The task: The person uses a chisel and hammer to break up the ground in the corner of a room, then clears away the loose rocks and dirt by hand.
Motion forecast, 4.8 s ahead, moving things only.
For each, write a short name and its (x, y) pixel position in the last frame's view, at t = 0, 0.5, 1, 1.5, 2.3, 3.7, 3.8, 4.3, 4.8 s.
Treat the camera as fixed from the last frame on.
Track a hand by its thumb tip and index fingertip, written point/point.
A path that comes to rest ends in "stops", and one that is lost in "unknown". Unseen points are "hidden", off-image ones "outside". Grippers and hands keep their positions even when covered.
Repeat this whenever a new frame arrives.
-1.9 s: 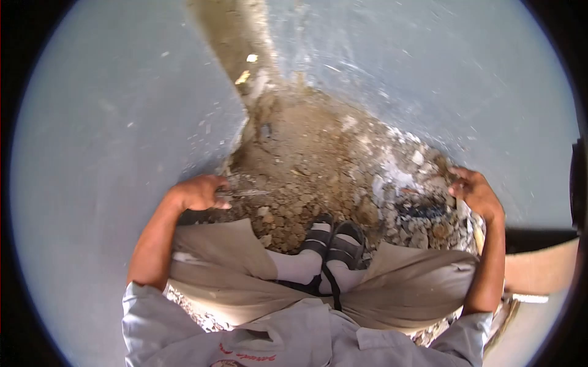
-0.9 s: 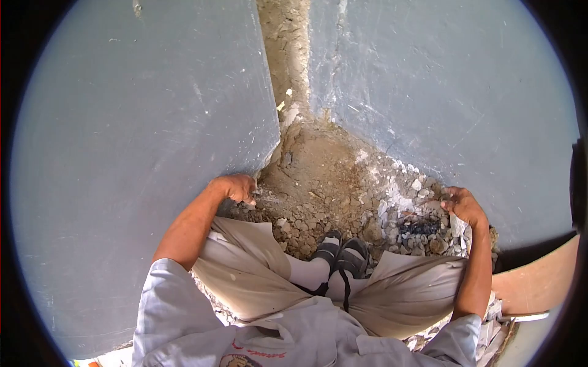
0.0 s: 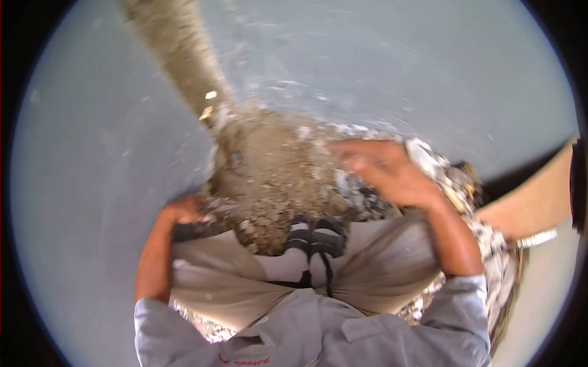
right hand: (349, 169)/(334, 151) outside/(250, 337) (327, 210)/(311, 173) (440, 99)/(460, 75) (445, 93)/(464, 72) (459, 101)/(468, 76) (458, 104)/(464, 76) (454, 103)/(467, 77) (453, 102)/(467, 75)

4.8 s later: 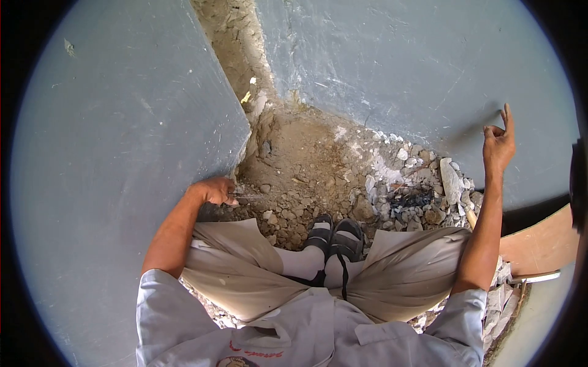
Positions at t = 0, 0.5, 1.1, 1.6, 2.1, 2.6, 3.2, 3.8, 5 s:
steel chisel: (246, 195) (248, 197) (246, 197) (247, 200) (260, 181) (276, 150) (281, 145) (282, 129) (282, 126)
hammer with black wrapped handle: (408, 199) (408, 199) (408, 199) (408, 199) (396, 201) (388, 183) (308, 141) (294, 125) (301, 132)
left hand: (237, 205)/(231, 191) (240, 205)/(231, 190) (236, 205)/(231, 190) (236, 206)/(232, 191) (249, 187)/(247, 194) (275, 152)/(277, 151) (281, 148)/(282, 147) (278, 126)/(281, 124) (281, 124)/(284, 123)
right hand: (491, 128)/(507, 105) (493, 120)/(493, 114) (474, 120)/(476, 122) (457, 130)/(456, 133) (408, 208)/(405, 195) (389, 195)/(389, 186) (303, 150)/(305, 143) (289, 134)/(292, 131) (298, 141)/(299, 140)

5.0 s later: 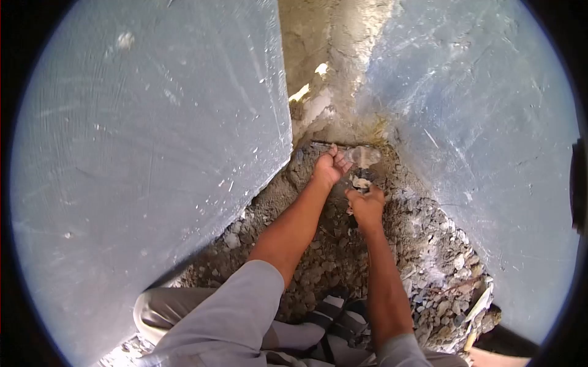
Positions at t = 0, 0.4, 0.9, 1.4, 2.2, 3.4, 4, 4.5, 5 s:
steel chisel: (333, 143) (329, 144) (329, 184) (327, 164) (343, 179) (316, 163) (325, 176) (328, 177) (328, 167)
hammer with black wrapped handle: (362, 180) (368, 177) (384, 211) (354, 195) (386, 223) (342, 192) (361, 203) (384, 216) (372, 208)
left hand: (332, 139)/(337, 141) (329, 145)/(335, 148) (327, 176)/(334, 177) (329, 154)/(336, 155) (344, 176)/(349, 179) (314, 154)/(319, 153) (322, 169)/(329, 169) (320, 165)/(327, 165) (322, 159)/(328, 158)
right hand: (353, 192)/(354, 191) (354, 187)/(358, 184) (365, 216)/(373, 209) (350, 211)/(356, 206) (367, 225)/(373, 221) (344, 202)/(348, 197) (347, 214)/(353, 214) (366, 224)/(372, 220) (355, 216)/(359, 216)

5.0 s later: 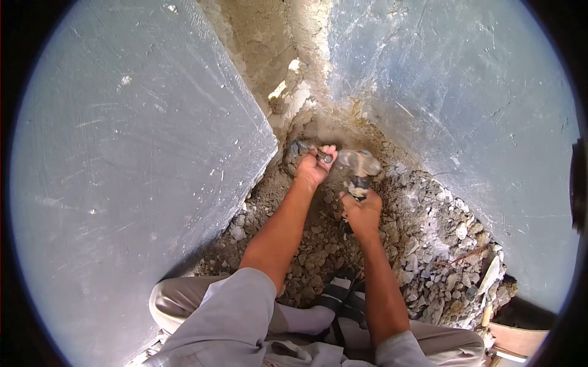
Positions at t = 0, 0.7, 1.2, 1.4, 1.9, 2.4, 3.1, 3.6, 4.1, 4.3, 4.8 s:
steel chisel: (320, 154) (321, 190) (305, 174) (307, 174) (307, 184) (312, 185) (312, 182) (316, 173) (309, 173) (310, 172) (312, 169)
hammer with black wrapped handle: (358, 184) (368, 196) (364, 208) (369, 210) (326, 199) (357, 203) (361, 203) (398, 194) (362, 193) (448, 214) (467, 199)
left hand: (313, 148)/(318, 145) (319, 180)/(322, 180) (301, 167)/(304, 166) (299, 163)/(304, 162) (302, 167)/(309, 166) (307, 171)/(315, 171) (305, 172)/(311, 173) (312, 166)/(318, 166) (306, 166)/(312, 164) stops
right hand: (344, 194)/(349, 194) (351, 206)/(357, 204) (344, 211)/(353, 199) (345, 214)/(356, 199) (321, 213)/(328, 209) (343, 214)/(347, 212) (347, 213)/(351, 211) (374, 200)/(380, 197) (346, 204)/(352, 198) (407, 189)/(408, 186) (425, 177)/(421, 173)

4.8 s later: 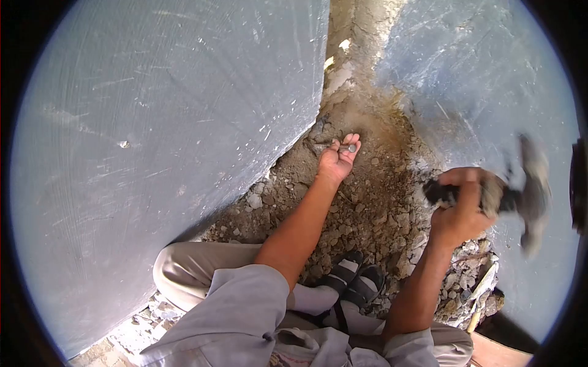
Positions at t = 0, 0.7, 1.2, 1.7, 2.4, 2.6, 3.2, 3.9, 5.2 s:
steel chisel: (340, 149) (355, 170) (350, 147) (345, 140) (344, 139) (338, 133) (330, 137) (336, 132) (337, 131)
hammer with black wrapped handle: (498, 197) (397, 190) (420, 176) (371, 145) (371, 145) (373, 144) (365, 152) (472, 111) (434, 141)
left hand: (333, 142)/(340, 140) (354, 159)/(358, 159) (348, 140)/(355, 136) (342, 123)/(349, 122) (349, 134)/(345, 123) (342, 131)/(345, 126) (339, 136)/(343, 129) stops
right hand: (468, 171)/(464, 168) (383, 194)/(390, 190) (404, 182)/(408, 180) (361, 147)/(365, 145) (359, 149)/(363, 156) (361, 148)/(364, 153) (357, 162)/(361, 158) (453, 119)/(451, 112) (393, 145)/(401, 138)

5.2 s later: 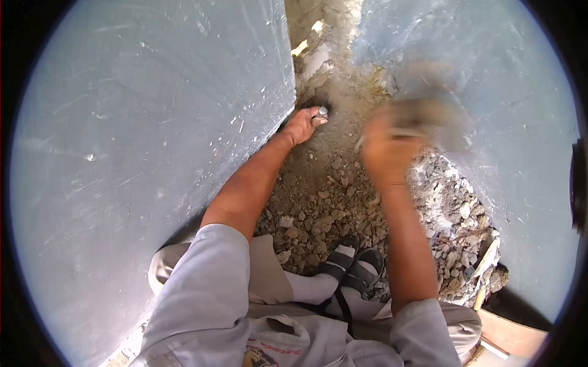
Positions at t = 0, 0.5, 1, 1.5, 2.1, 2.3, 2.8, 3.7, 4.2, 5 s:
steel chisel: (320, 115) (322, 115) (319, 115) (312, 107) (342, 139) (339, 151) (327, 152) (318, 119) (311, 121) (318, 169)
hammer with black wrapped handle: (418, 115) (492, 79) (499, 86) (437, 73) (423, 162) (415, 163) (403, 162) (365, 138) (343, 169) (379, 176)
left hand: (323, 120)/(326, 117) (328, 124)/(324, 120) (322, 122)/(322, 119) (319, 114)/(319, 111) (335, 139)/(347, 130) (332, 150)/(344, 145) (320, 155)/(332, 148) (320, 119)/(317, 116) (311, 128)/(313, 121) (321, 158)/(325, 152)
right hand: (374, 123)/(383, 115) (458, 61)/(471, 53) (473, 60)/(472, 51) (405, 89)/(411, 85) (406, 165)/(410, 163) (400, 168)/(403, 164) (391, 170)/(394, 167) (353, 149)/(357, 148) (334, 184)/(338, 182) (374, 186)/(382, 185)

